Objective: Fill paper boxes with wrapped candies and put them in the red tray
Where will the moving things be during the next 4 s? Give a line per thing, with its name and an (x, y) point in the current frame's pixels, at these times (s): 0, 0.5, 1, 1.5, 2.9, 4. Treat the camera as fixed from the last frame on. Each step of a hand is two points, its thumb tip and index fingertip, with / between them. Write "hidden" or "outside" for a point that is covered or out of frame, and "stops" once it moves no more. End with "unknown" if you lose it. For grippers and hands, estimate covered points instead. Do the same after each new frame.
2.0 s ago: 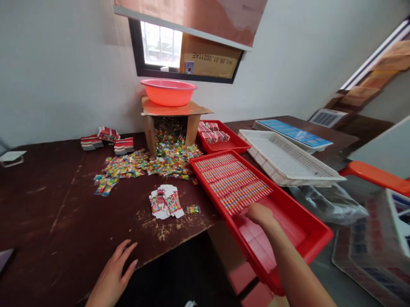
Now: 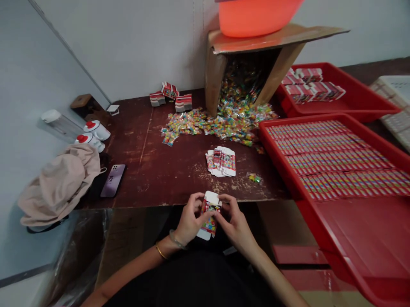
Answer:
colorful paper candy box: (209, 216) (212, 238) (210, 251) (210, 253) (215, 218) (213, 208)
left hand: (213, 211)/(207, 198) (212, 232)/(209, 221) (210, 238)/(209, 220) (208, 238)/(218, 246) (213, 219)/(208, 211) (218, 217)/(220, 203)
right hand: (215, 211)/(218, 199) (219, 230)/(219, 223) (214, 241)/(211, 235) (215, 229)/(219, 249) (235, 191)/(229, 186) (224, 208)/(218, 202)

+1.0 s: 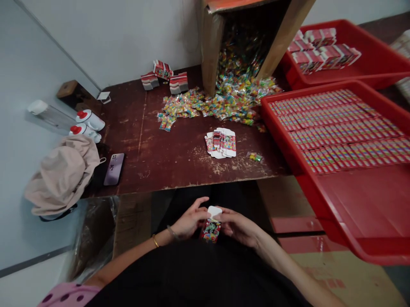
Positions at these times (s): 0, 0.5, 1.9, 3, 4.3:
colorful paper candy box: (211, 226) (212, 227) (215, 196) (214, 187) (204, 194)
left hand: (212, 215)/(211, 199) (210, 215)/(219, 221) (214, 197)/(209, 191) (219, 196)/(220, 183) (209, 190)/(213, 188)
right hand: (216, 217)/(212, 212) (216, 206)/(220, 224) (236, 170)/(229, 166) (224, 187)/(218, 181) (212, 189)/(204, 179)

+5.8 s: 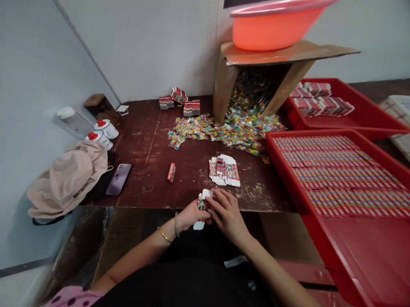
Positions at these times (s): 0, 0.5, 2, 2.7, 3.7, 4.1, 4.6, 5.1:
colorful paper candy box: (202, 207) (212, 235) (209, 258) (208, 258) (231, 241) (214, 212) (215, 218) (212, 225)
clear packet of colorful candies: (266, 159) (266, 159) (266, 159) (266, 159) (258, 155) (246, 175) (222, 212) hidden
left hand: (213, 217)/(213, 210) (218, 251)/(223, 246) (208, 242)/(210, 234) (205, 250)/(215, 250) (236, 263)/(240, 248) (219, 226)/(217, 217) (222, 235)/(219, 224) (210, 210)/(219, 228)
right hand: (213, 209)/(208, 198) (216, 227)/(213, 229) (216, 250)/(214, 255) (207, 241)/(204, 244) (255, 156)/(258, 152) (247, 205)/(254, 196) (226, 213)/(224, 214) (219, 212)/(217, 213)

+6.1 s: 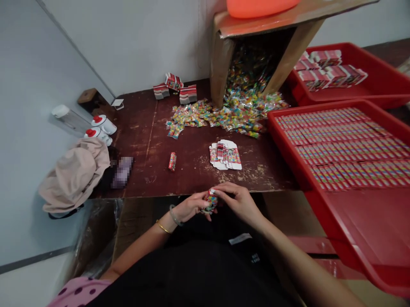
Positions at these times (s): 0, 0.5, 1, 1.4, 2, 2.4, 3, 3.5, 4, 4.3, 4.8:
colorful paper candy box: (209, 202) (194, 189) (187, 184) (176, 161) (184, 159) (185, 161) (179, 168) (176, 161) stops
left hand: (211, 202)/(218, 199) (199, 193)/(201, 189) (193, 187)/(191, 176) (171, 168)/(166, 160) (181, 161)/(172, 150) (181, 165)/(175, 153) (171, 166)/(171, 161) (170, 166)/(172, 164) (180, 171)/(181, 164) (222, 193)/(225, 191) (223, 195)/(225, 195)
right hand: (217, 193)/(210, 193) (197, 181)/(193, 182) (187, 177)/(186, 173) (177, 155)/(178, 151) (232, 168)/(234, 155) (222, 163)/(221, 154) (179, 176)/(179, 158) (174, 170)/(176, 152) (242, 168)/(238, 164) (237, 164)/(236, 158) (236, 159)/(233, 159)

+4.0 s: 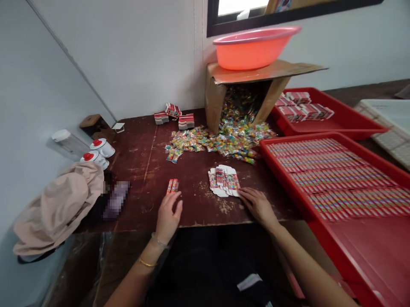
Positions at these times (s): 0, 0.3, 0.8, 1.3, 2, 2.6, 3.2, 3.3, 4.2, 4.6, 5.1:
colorful paper candy box: hidden (233, 182) (231, 182) (212, 227) (214, 249) (224, 276) (220, 285) (221, 288) (217, 285) (217, 229) (215, 235)
left hand: (180, 202)/(182, 194) (225, 228)/(228, 225) (227, 230)/(228, 229) (224, 232)/(223, 218) (228, 251)/(222, 247) (222, 268)/(220, 259) (218, 270)/(233, 268) (219, 272)/(237, 284) (220, 272)/(226, 276) (213, 233)/(210, 212) (217, 241)/(220, 229)
right hand: (242, 198)/(238, 193) (237, 193)/(235, 186) (235, 187)/(232, 187) (220, 228)/(213, 216) (219, 238)/(218, 225) (230, 267)/(231, 263) (225, 269)/(215, 254) (224, 271)/(213, 256) (224, 272)/(215, 267) (227, 220)/(222, 215) (254, 187)/(254, 181)

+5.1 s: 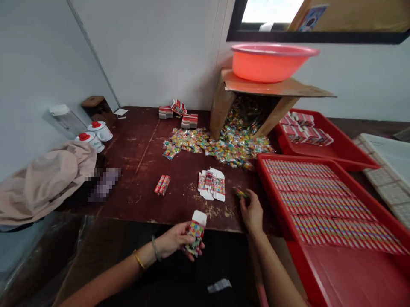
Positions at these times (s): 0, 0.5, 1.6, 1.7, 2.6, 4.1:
colorful paper candy box: (195, 235) (206, 222) (201, 236) (200, 238) (194, 240) (177, 192)
clear packet of colorful candies: (242, 195) (226, 211) hidden hidden hidden hidden
left hand: (196, 241)/(201, 230) (207, 237)/(210, 223) (204, 253)/(210, 235) (203, 254)/(208, 237) (193, 238)/(200, 237) (165, 207)/(166, 194)
right hand: (242, 196)/(243, 190) (229, 213)/(227, 213) (209, 227)/(205, 226) (207, 229)/(203, 228) (194, 239)/(194, 235) (178, 186)/(178, 183)

